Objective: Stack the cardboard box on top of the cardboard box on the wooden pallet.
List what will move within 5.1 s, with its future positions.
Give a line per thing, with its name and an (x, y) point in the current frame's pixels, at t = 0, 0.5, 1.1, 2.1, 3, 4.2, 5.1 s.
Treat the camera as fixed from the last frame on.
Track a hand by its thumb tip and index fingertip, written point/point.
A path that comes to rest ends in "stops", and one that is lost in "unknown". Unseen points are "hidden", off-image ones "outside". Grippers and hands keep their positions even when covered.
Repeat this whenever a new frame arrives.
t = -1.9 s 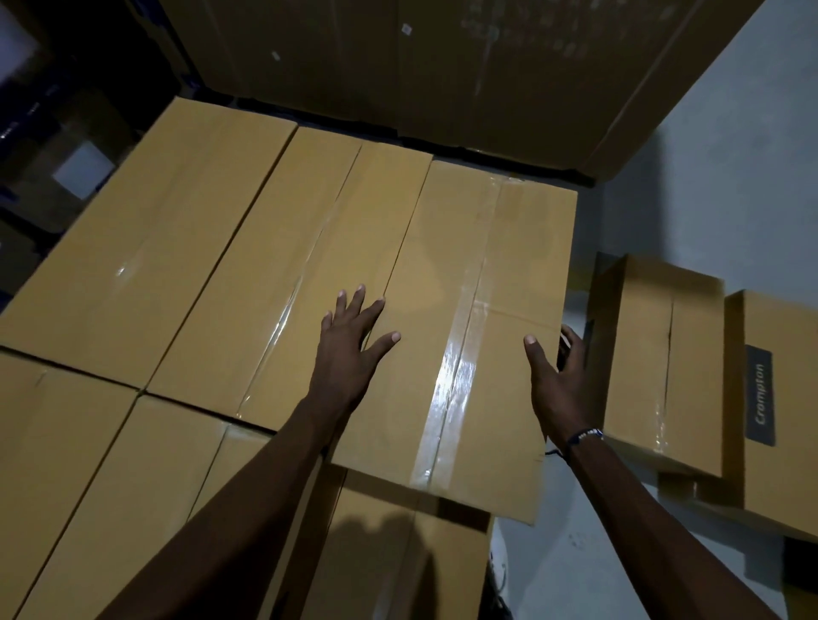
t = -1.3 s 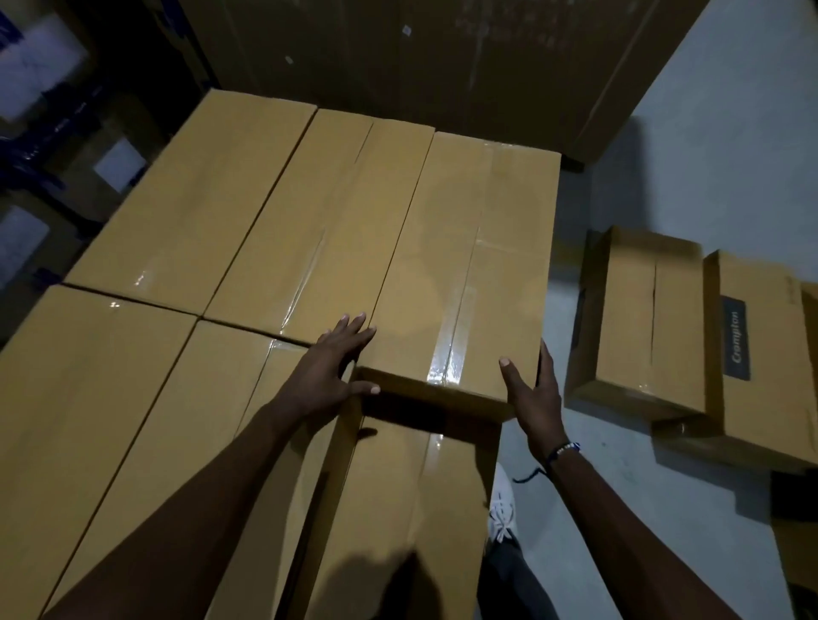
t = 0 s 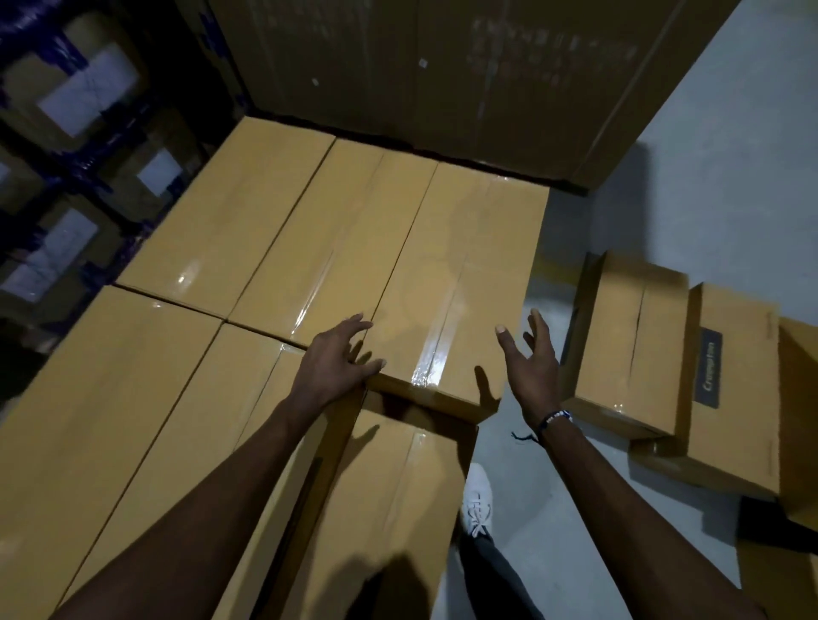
left hand: (385, 365)/(370, 322) (415, 374)/(384, 293) unknown
right hand: (501, 327)/(535, 310) (762, 284)/(740, 251) unknown

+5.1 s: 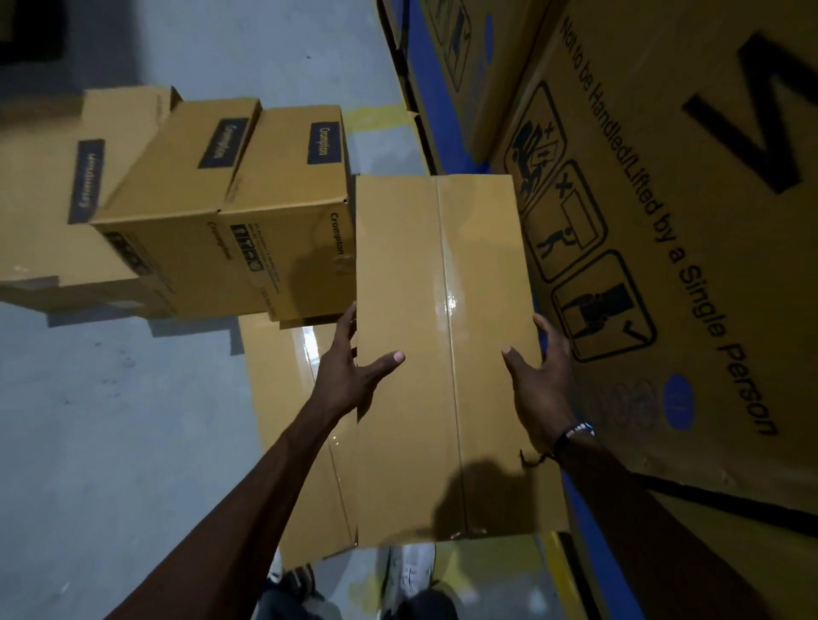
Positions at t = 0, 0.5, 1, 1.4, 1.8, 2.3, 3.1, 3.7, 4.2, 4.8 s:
taped brown cardboard box: (451, 352) (394, 511) hidden hidden hidden hidden hidden hidden outside outside
left hand: (401, 354)/(355, 303) (273, 491)/(195, 366) unknown
right hand: (509, 351)/(536, 316) (540, 496)/(607, 402) unknown

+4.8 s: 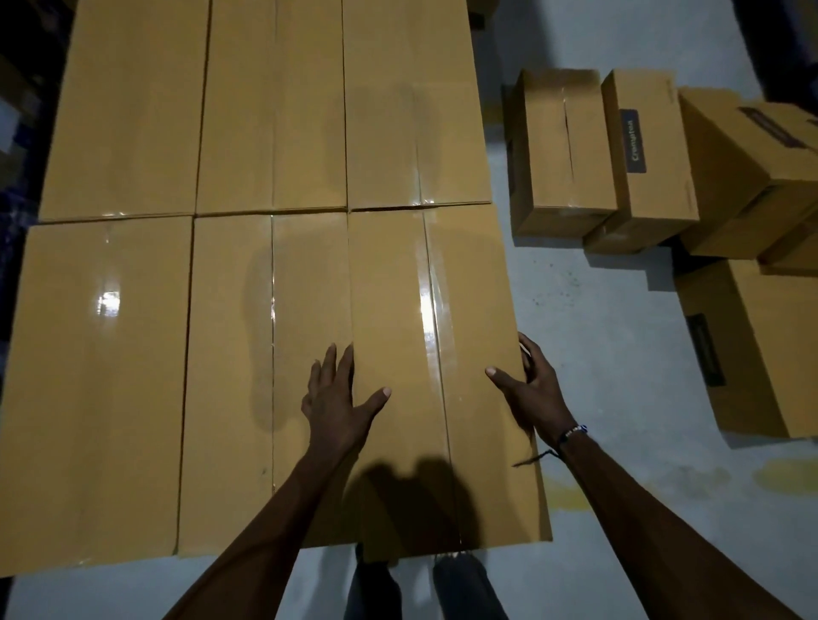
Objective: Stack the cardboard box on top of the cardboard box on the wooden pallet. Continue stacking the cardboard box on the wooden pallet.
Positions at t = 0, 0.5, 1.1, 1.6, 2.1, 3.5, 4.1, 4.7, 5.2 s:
taped brown cardboard box: (438, 371) (436, 361) (435, 355) (436, 353) (436, 353) (420, 343) stops
left hand: (388, 388)/(347, 345) (387, 383)/(353, 351) (379, 509)/(352, 453) (373, 549)/(354, 487) (370, 546)/(355, 488) unknown
right hand: (489, 373)/(510, 336) (482, 368)/(505, 331) (501, 454)/(516, 413) (510, 500)/(524, 458) (507, 497)/(521, 459) outside outside outside outside

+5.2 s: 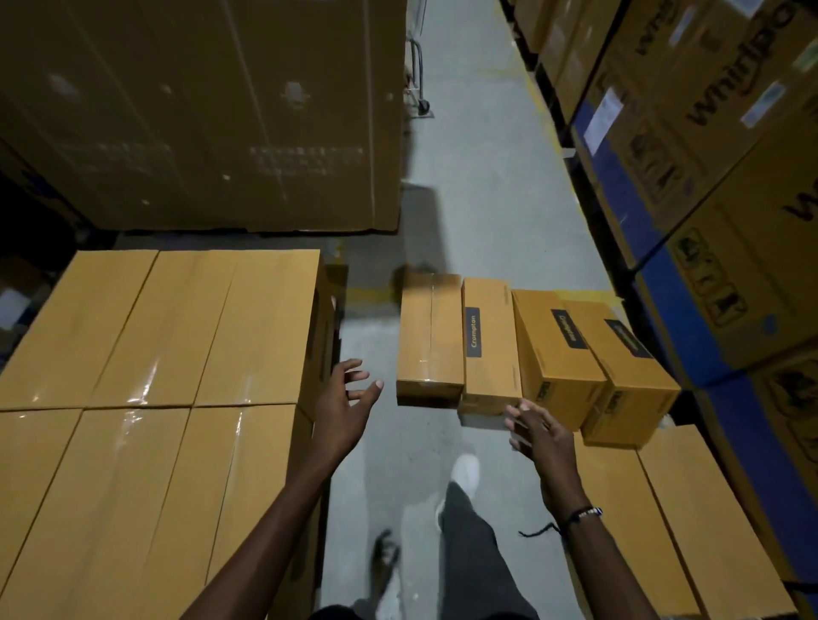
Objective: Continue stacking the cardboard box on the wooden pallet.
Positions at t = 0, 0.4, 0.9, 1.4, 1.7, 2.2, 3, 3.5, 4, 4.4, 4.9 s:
brown cardboard box with shiny tape: (431, 330) (431, 330) (431, 330) (431, 330) (428, 325) (416, 324) (426, 271) (435, 205) (391, 283) (379, 544) outside
left hand: (377, 382)/(361, 361) (406, 300)/(390, 291) (408, 311)/(400, 306) (412, 323)/(397, 320) (412, 328)/(398, 328) (397, 327)/(391, 327) (403, 256)/(393, 257) (388, 206)/(375, 188) (370, 338)/(305, 333) outside outside
right hand: (521, 409)/(517, 404) (496, 304)/(495, 304) (458, 310)/(461, 310) (446, 328)/(453, 324) (442, 331)/(449, 325) (438, 325)/(449, 318) (459, 254)/(470, 247) (486, 175)/(493, 164) (443, 228)/(425, 215) (412, 445)/(366, 400) outside

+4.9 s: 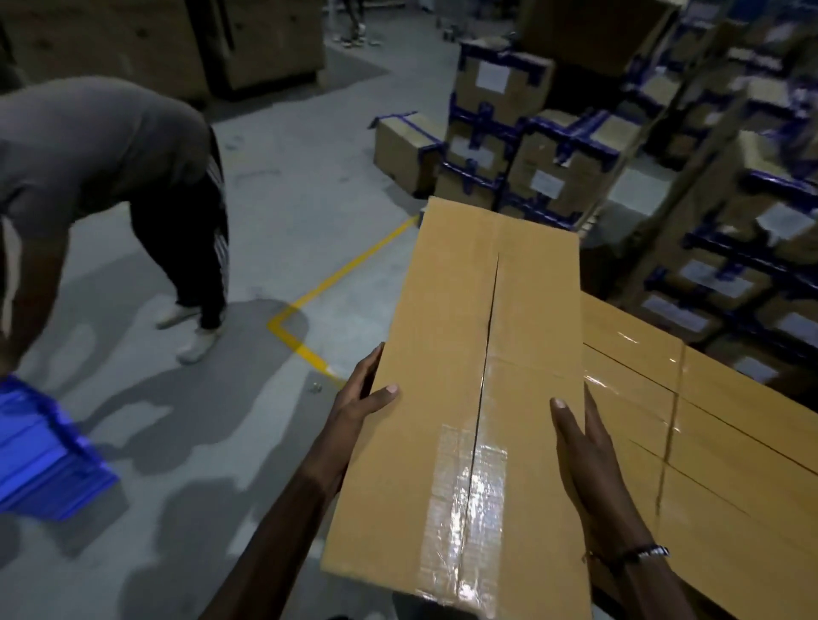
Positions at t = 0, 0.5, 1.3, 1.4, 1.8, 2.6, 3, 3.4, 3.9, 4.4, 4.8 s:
brown cardboard box with shiny tape: (482, 390) (477, 280) (403, 152) (404, 138) (435, 121) (508, 100) (536, 82) (560, 92) (600, 130) (647, 159) (701, 182)
left hand: (397, 390)/(388, 346) (396, 308)/(388, 278) (365, 185)/(364, 172) (369, 171)/(369, 161) (408, 150)/(413, 143) (488, 126)/(494, 124) (523, 116)/(534, 113) (554, 127)/(566, 128) (596, 162)/(612, 168) (635, 195)/(651, 202) (682, 216)/(700, 223)
right hand: (560, 401)/(586, 378) (522, 294)/(531, 273) (453, 193)/(474, 189) (451, 185)/(472, 187) (477, 174)/(493, 173) (536, 148)/(550, 151) (554, 129)/(570, 138) (569, 142)/(585, 160) (597, 182)/(609, 203) (637, 213)/(648, 236) (692, 237)/(703, 263)

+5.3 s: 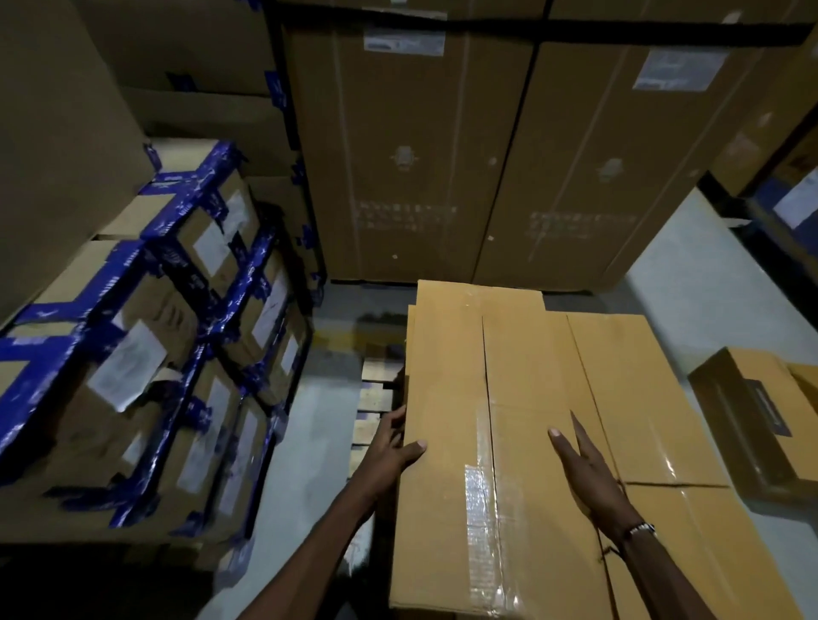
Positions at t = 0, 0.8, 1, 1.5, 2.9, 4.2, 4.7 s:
brown cardboard box with shiny tape: (492, 435) (463, 356) (462, 354) (461, 352) (459, 349) (482, 439) (482, 439)
left hand: (424, 442)/(409, 409) (420, 370)/(409, 352) (418, 369)/(406, 353) (418, 428)/(404, 412) (418, 426)/(404, 407) outside outside
right hand: (552, 433)/(569, 409) (504, 355)/(516, 344) (505, 359)/(517, 347) (520, 439)/(532, 424) (519, 436)/(532, 422) outside unknown

